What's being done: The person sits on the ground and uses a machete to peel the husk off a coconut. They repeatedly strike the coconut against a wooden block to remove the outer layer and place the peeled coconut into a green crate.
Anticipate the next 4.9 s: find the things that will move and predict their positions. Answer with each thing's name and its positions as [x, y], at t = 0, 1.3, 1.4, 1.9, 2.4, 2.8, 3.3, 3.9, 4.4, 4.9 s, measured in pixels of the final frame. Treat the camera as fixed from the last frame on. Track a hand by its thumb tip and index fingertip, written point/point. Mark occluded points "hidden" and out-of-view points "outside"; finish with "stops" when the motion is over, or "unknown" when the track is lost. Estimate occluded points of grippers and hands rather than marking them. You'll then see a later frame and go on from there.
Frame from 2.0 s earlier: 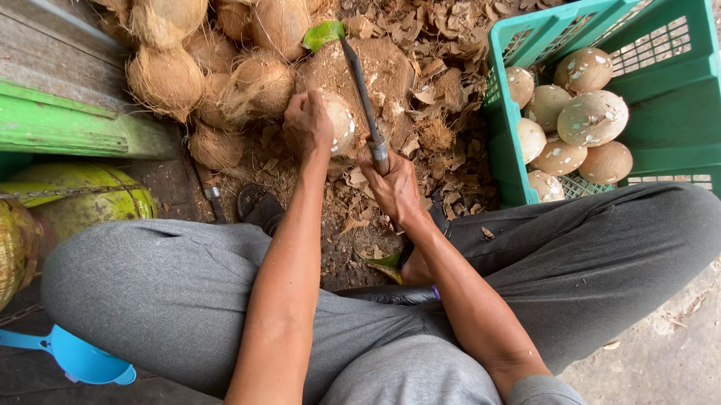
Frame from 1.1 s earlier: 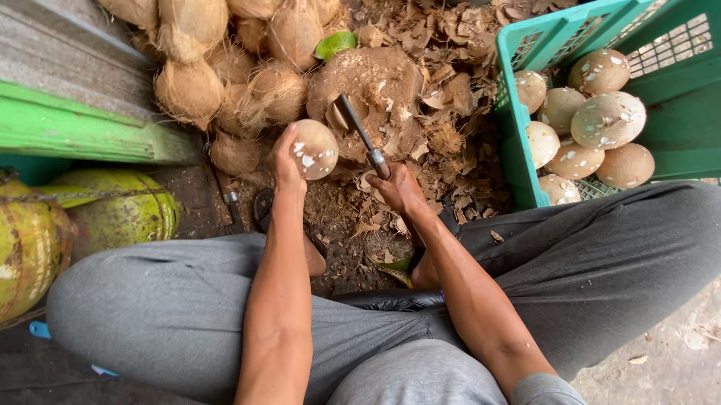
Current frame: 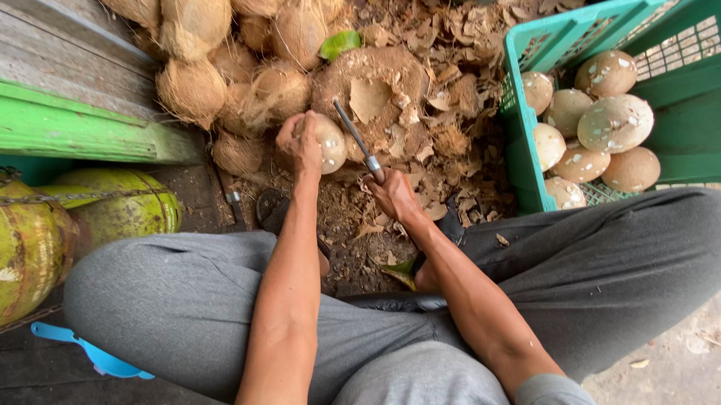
machete with wooden handle: [371, 161] [369, 139] [368, 139] [372, 142] [351, 147] [386, 121] [426, 116] [409, 125] [437, 127] [391, 157]
peeled coconut with white spots: [320, 144] [493, 105] [535, 95] [576, 74] stops
brown fibrous coconut: [238, 151] [238, 151] [238, 151] [238, 151] [238, 151] [233, 151] [224, 144] [252, 135] [341, 119] [339, 119]
left hand: [307, 110]/[308, 115] [554, 55]/[510, 63] [589, 46]/[541, 60] [325, 72]/[318, 79] [252, 182]/[237, 196] [258, 157]/[214, 164] [225, 134]/[231, 146] [233, 111]/[238, 131] [353, 104]/[325, 98] [331, 98]/[320, 104]
right hand: [368, 177]/[376, 188] [364, 161]/[375, 170] [364, 161]/[375, 170] [362, 160]/[378, 169] [342, 170]/[349, 176] [365, 134]/[373, 142] [406, 135]/[414, 143] [396, 154]/[405, 162] [424, 154]/[430, 167] [380, 175]/[390, 188]

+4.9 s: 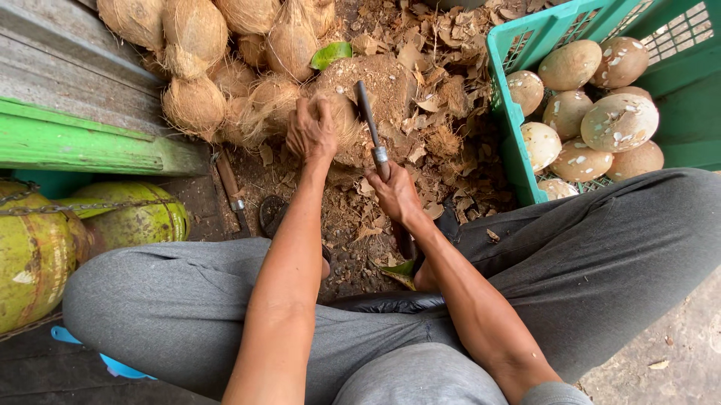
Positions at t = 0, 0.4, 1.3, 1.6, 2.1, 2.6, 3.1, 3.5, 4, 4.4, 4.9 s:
machete with wooden handle: [379, 152] [378, 148] [421, 123] [410, 116] [410, 116] [410, 116] [410, 116] [410, 116] [415, 123] [379, 163] [497, 132]
brown fibrous coconut: [330, 121] [328, 116] [326, 129] [328, 130] [324, 128] [323, 117] [315, 112] [316, 110] [336, 140] [308, 131] [341, 137]
left hand: [319, 101]/[312, 109] [312, 99]/[308, 95] [300, 119]/[303, 114] [301, 118]/[303, 112] [341, 124]/[312, 98] [347, 121]/[318, 92] [324, 83]/[304, 85] [337, 125]/[295, 84] [347, 110]/[330, 92] [298, 112]/[287, 114] [327, 109]/[313, 118]
right hand: [367, 169]/[378, 180] [369, 162]/[376, 175] [408, 143]/[415, 153] [388, 145]/[399, 102] [352, 135]/[360, 131] [355, 140]/[361, 138] [345, 249]/[352, 249] [466, 18]/outside [432, 143]/[436, 127] [382, 183]/[390, 186] [481, 153]/[490, 147]

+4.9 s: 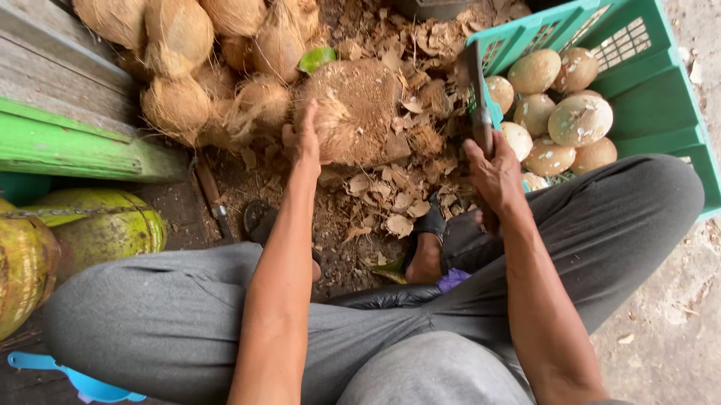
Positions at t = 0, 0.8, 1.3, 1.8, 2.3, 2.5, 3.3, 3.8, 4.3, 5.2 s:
machete with wooden handle: [481, 116] [409, 123] [382, 142] [384, 148] [379, 144] [385, 144] [407, 129] [400, 140] [404, 133] [368, 114]
left hand: [315, 96]/[298, 107] [309, 94]/[312, 111] [312, 88]/[311, 95] [323, 88]/[314, 98] [317, 86]/[321, 102] [317, 86]/[317, 103] [313, 97]/[315, 109] [321, 98]/[316, 101] [328, 97]/[316, 99] [318, 111]/[316, 114]
right hand: [468, 135]/[475, 130] [393, 146]/[397, 150] [375, 167]/[388, 179] [374, 159]/[387, 169] [371, 152]/[376, 161] [377, 167]/[378, 170] [384, 147]/[390, 165] [374, 151]/[381, 166] [380, 149]/[389, 166] [375, 141]/[383, 93]

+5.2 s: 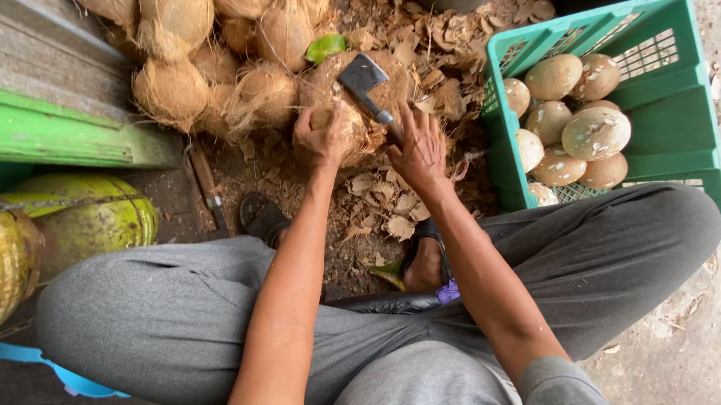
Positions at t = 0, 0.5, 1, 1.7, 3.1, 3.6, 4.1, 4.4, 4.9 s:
machete with wooden handle: [384, 117] [389, 115] [389, 115] [393, 119] [447, 142] [401, 163] [398, 173] [396, 165] [410, 154]
brown fibrous coconut: [335, 133] [338, 129] [340, 128] [347, 137] [347, 129] [345, 135] [345, 148] [338, 146] [336, 137]
left hand: [331, 109]/[328, 111] [344, 100]/[331, 103] [345, 101]/[331, 109] [343, 103]/[335, 110] [334, 98]/[335, 123] [335, 93]/[336, 120] [327, 108]/[338, 121] [331, 114]/[329, 136] [324, 108]/[324, 118]
right hand: [390, 146]/[403, 98] [380, 149]/[394, 154] [448, 153]/[444, 156] [401, 159]/[412, 136] [416, 174]/[420, 183] [397, 179]/[393, 187] [387, 185]/[400, 198] [389, 189]/[401, 194] [398, 183]/[403, 190]

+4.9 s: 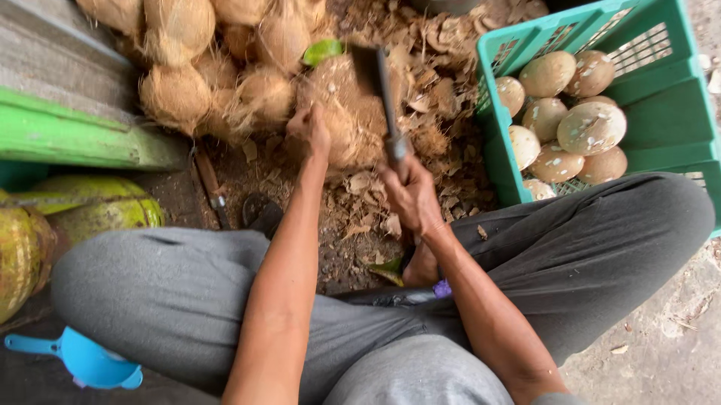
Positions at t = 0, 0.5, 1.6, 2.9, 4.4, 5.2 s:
machete with wooden handle: [395, 146] [415, 131] [375, 141] [368, 151] [369, 154] [369, 164]
brown fibrous coconut: [328, 135] [326, 126] [321, 124] [325, 132] [314, 139] [319, 148]
left hand: [315, 107]/[315, 117] [314, 104]/[316, 117] [316, 93]/[314, 117] [309, 103]/[315, 109] [300, 100]/[308, 123] [313, 101]/[316, 112]
right hand: [385, 174]/[391, 182] [390, 163]/[390, 172] [369, 169]/[379, 176] [361, 169]/[378, 185] [360, 171]/[371, 183] [359, 170]/[372, 186]

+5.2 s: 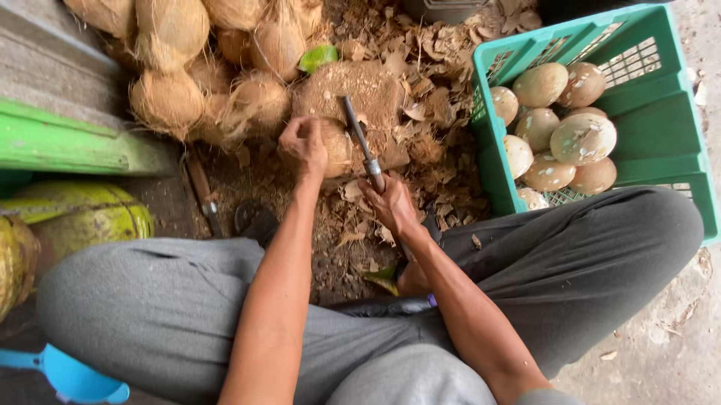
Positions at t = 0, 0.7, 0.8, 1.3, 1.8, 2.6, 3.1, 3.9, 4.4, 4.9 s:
machete with wooden handle: [372, 166] [389, 148] [403, 136] [407, 151] [379, 148] [387, 154] [406, 140] [391, 148] [373, 159] [386, 146]
brown fibrous coconut: [321, 149] [322, 130] [327, 124] [325, 131] [326, 132] [321, 142] [327, 132] [330, 130] [322, 146] [322, 135]
left hand: [316, 101]/[318, 111] [309, 98]/[310, 115] [313, 99]/[312, 114] [315, 99]/[317, 116] [315, 102]/[317, 114] [313, 108]/[316, 112] [311, 101]/[316, 115] [315, 113]/[323, 132] [313, 109]/[318, 120] [331, 106]/[315, 120]
right hand: [362, 173]/[374, 189] [376, 168]/[385, 184] [380, 159]/[390, 180] [384, 156]/[391, 183] [368, 174]/[381, 189] [377, 177]/[383, 189] [379, 165]/[386, 186] [372, 162]/[383, 182] [371, 171]/[379, 187] [375, 174]/[386, 189]

